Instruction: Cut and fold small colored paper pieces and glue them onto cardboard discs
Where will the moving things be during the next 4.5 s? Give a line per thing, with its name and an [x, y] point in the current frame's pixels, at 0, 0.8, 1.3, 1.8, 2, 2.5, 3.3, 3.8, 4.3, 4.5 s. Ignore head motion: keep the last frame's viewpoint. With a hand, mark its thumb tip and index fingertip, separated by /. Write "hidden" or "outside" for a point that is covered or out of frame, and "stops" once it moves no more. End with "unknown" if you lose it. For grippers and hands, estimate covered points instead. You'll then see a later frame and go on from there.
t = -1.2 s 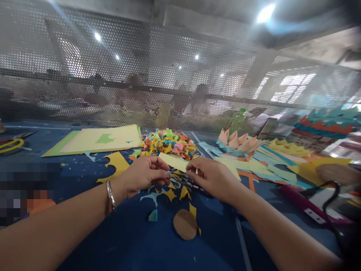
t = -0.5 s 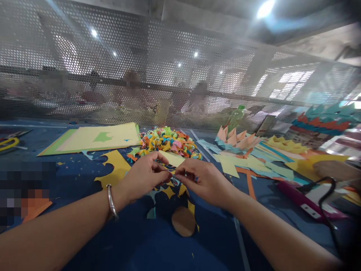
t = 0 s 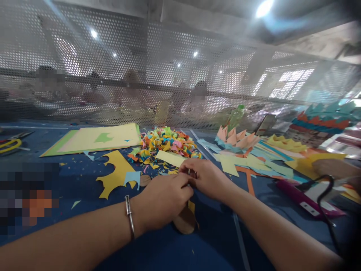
left hand: [181, 196]/[184, 200] [172, 174]/[172, 178] [173, 170]/[172, 171] [170, 171]/[170, 166] [171, 173]/[171, 169] [174, 177]/[175, 172] stops
right hand: [185, 176]/[182, 178] [185, 177]/[183, 179] [184, 182]/[180, 185] [181, 175]/[179, 177] [178, 174]/[179, 177] [178, 174]/[177, 177] [178, 174]/[178, 178] [177, 173]/[177, 178] [177, 173]/[178, 178] [180, 173]/[179, 177]

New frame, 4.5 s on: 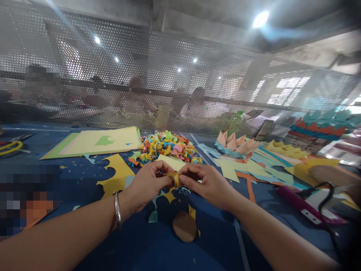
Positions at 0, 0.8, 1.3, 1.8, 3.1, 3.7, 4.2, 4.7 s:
small yellow paper star: [176, 180] [180, 180] [180, 181] [178, 182] [173, 193] [179, 177] stops
left hand: [177, 182]/[175, 178] [180, 177]/[175, 178] [179, 178]/[173, 180] [172, 184]/[173, 183] [179, 182]/[175, 182] [169, 175]/[175, 177] [170, 177]/[177, 176] [175, 174]/[174, 175]
right hand: [181, 178]/[180, 182] [184, 181]/[180, 183] [184, 182]/[181, 184] [184, 183]/[180, 186] [183, 197]/[174, 195] [187, 180]/[181, 177] stops

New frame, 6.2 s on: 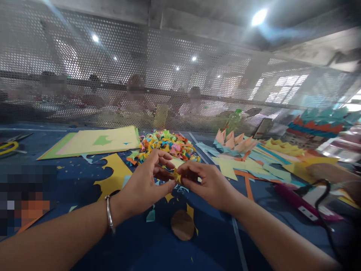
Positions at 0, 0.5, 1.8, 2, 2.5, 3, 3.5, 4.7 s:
left hand: [176, 183]/[171, 163] [176, 182]/[172, 162] [168, 176]/[174, 179] [168, 176]/[175, 175] [169, 174]/[174, 174] [169, 174]/[173, 172] [168, 176]/[173, 176] [168, 179]/[171, 178]

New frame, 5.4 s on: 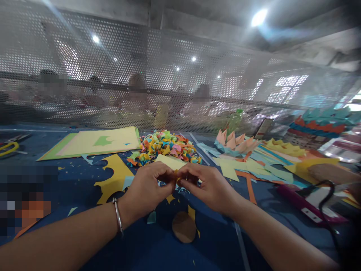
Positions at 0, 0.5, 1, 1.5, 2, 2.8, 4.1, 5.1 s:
right hand: [183, 181]/[178, 181] [180, 181]/[178, 183] [181, 179]/[175, 178] [181, 178]/[178, 180] [182, 179]/[178, 183] [181, 181]/[182, 186] stops

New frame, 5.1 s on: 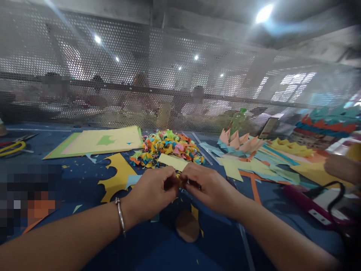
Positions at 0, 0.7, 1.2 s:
small yellow paper star: [180, 181] [179, 188] [172, 172]
left hand: [174, 186]/[175, 190] [170, 194]/[172, 196] [165, 174]/[166, 175]
right hand: [187, 184]/[185, 188] [186, 190]/[186, 197] [195, 162]/[193, 167]

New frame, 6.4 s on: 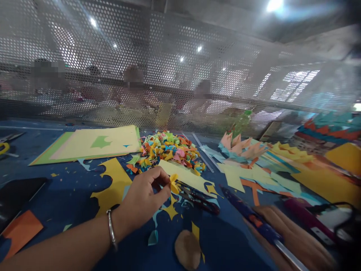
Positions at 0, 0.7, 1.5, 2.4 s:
small yellow paper star: [174, 184] [174, 182] [176, 182] [181, 187]
dark blue glue gun: hidden [237, 214] [235, 207] [235, 207]
left hand: [167, 188]/[168, 188] [167, 185]/[170, 185] [168, 184]/[170, 185] [170, 191]/[176, 193]

